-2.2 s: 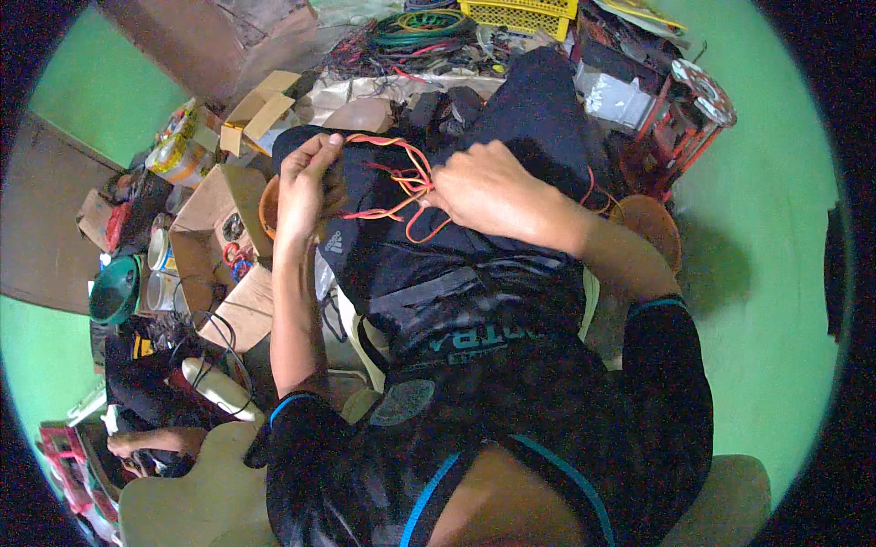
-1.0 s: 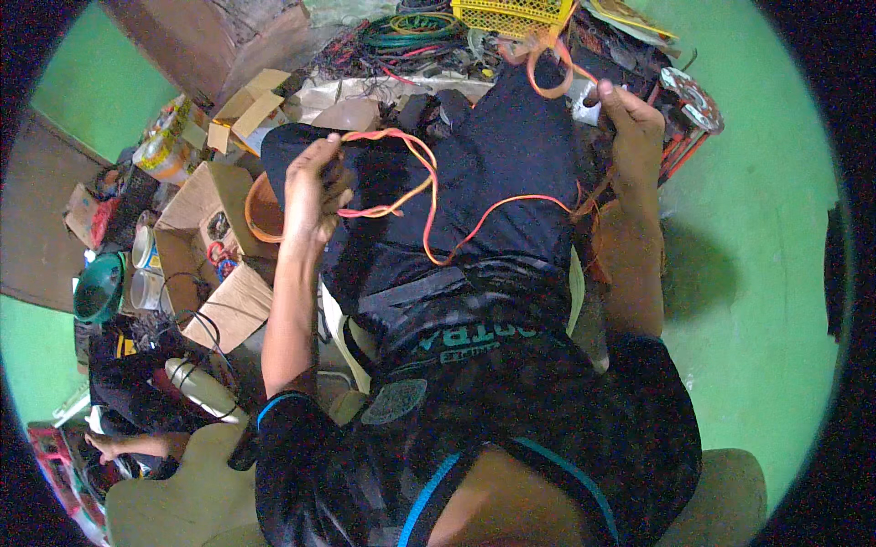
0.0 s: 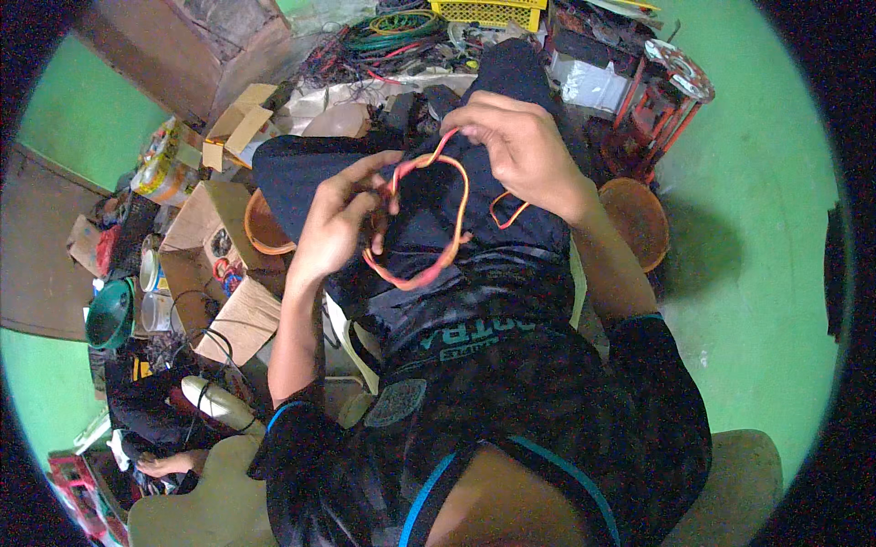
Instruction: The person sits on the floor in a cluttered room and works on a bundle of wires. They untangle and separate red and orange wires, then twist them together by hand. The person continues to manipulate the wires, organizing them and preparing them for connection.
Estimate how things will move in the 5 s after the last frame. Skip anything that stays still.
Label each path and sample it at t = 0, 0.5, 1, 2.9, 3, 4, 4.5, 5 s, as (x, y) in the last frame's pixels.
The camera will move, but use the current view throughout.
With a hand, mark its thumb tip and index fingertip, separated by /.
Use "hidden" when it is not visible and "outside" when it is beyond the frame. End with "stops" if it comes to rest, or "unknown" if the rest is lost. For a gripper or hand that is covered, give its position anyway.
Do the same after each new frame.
red and orange twisted wire: (460, 185) (469, 190) (453, 179) (466, 154) (466, 148) (387, 145) (403, 150) (427, 184)
left hand: (376, 191)/(401, 164) (414, 175)/(410, 169) (390, 155)/(391, 155) (388, 129)/(392, 114) (387, 121)/(392, 106) (309, 122)/(322, 120) (333, 137)/(344, 142) (368, 126)/(374, 135)
right hand: (478, 124)/(457, 121) (453, 142)/(438, 131) (445, 197)/(434, 144) (571, 114)/(542, 100) (582, 101)/(548, 90) (653, 61)/(600, 22) (564, 46)/(555, 37) (474, 150)/(462, 138)

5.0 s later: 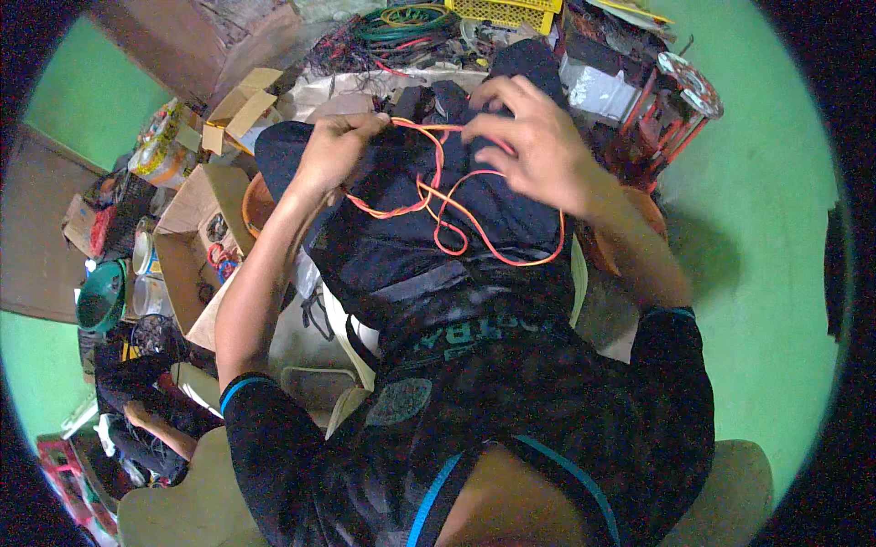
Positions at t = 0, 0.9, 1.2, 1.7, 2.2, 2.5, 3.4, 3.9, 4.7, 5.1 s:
red and orange twisted wire: (438, 178) (466, 153) (476, 101) (411, 135) (415, 125) (345, 106) (412, 124) (360, 130) (392, 161) (409, 166)
left hand: (380, 115)/(385, 125) (418, 155)/(423, 169) (393, 72)/(403, 84) (344, 86)/(353, 91) (358, 102)/(364, 118) (277, 107)/(292, 108) (335, 76)/(344, 83) (232, 130)/(239, 127) (324, 108)/(330, 109) (355, 122)/(365, 128)
right hand: (490, 147)/(480, 134) outside unknown

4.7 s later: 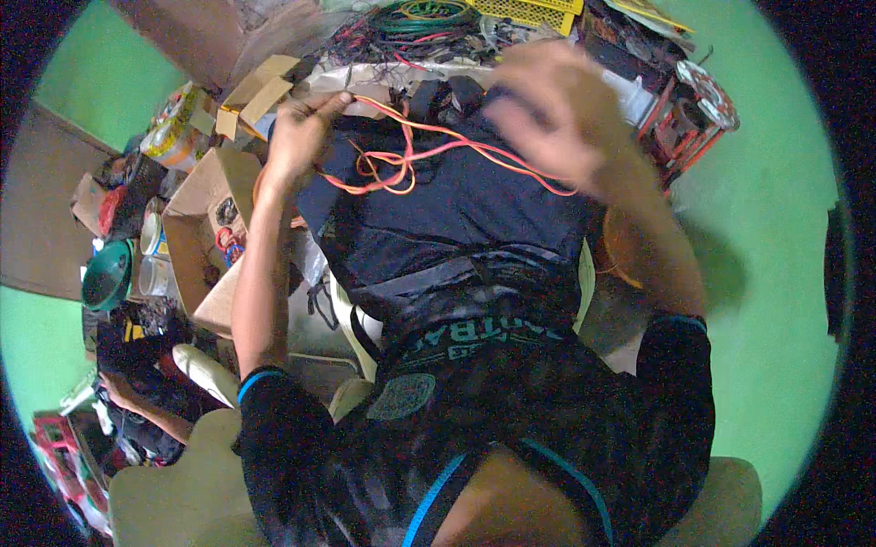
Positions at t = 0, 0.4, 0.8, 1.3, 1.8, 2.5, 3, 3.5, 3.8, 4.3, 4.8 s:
red and orange twisted wire: (408, 153) (425, 159) (434, 149) (464, 160) (503, 175) (500, 140) (506, 161) (494, 156) (474, 136) (391, 99) (388, 133)
left hand: (343, 96)/(349, 97) (374, 111)/(383, 119) (371, 117)/(378, 122) (405, 123)/(405, 119) (429, 142)/(448, 142) (423, 116)/(429, 108) (459, 125)/(466, 109) (441, 119)/(453, 122) (431, 116)/(439, 116) (276, 20)/(280, 9) (304, 71)/(301, 64)
right hand: (507, 110)/(506, 79) (448, 143)/(448, 136) (582, 75)/(592, 69) (486, 146)/(485, 140) (489, 117)/(488, 115) (484, 166)/(480, 167) (507, 143)/(495, 170) (477, 157)/(484, 130) (476, 164)/(483, 150) outside (353, 104)/(371, 92)

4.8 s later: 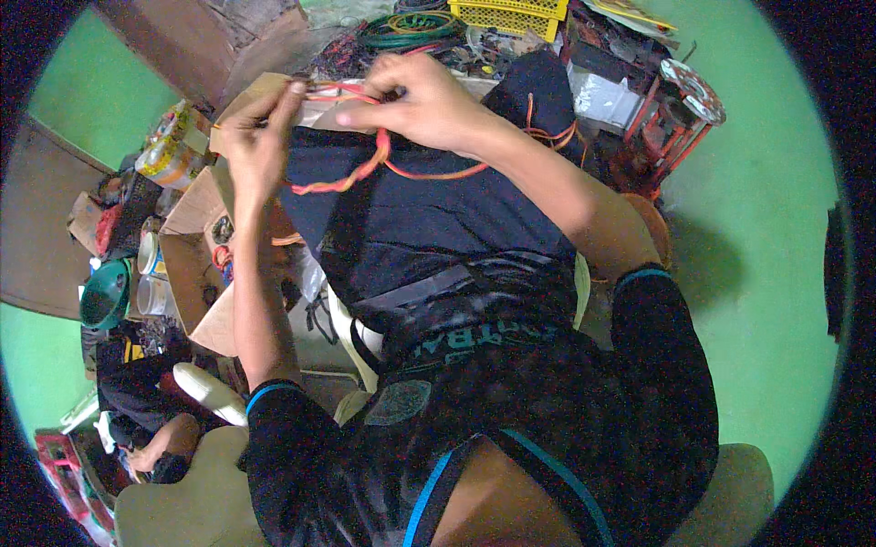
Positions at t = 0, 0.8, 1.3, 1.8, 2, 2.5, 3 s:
red and orange twisted wire: (382, 148) (384, 138) (366, 131) (444, 116) (391, 100) (313, 101) (303, 103)
left hand: (299, 89)/(295, 82) (296, 82)/(309, 95) (309, 70)/(327, 85) (359, 70)/(367, 78) (286, 41)/(291, 46) (226, 62)/(222, 60) (178, 32)/(183, 25)
right hand: (347, 121)/(364, 108) (498, 167)/(500, 144) (489, 154)/(479, 154) (445, 109)/(425, 109) (375, 60)/(380, 17) outside/(499, 6) outside

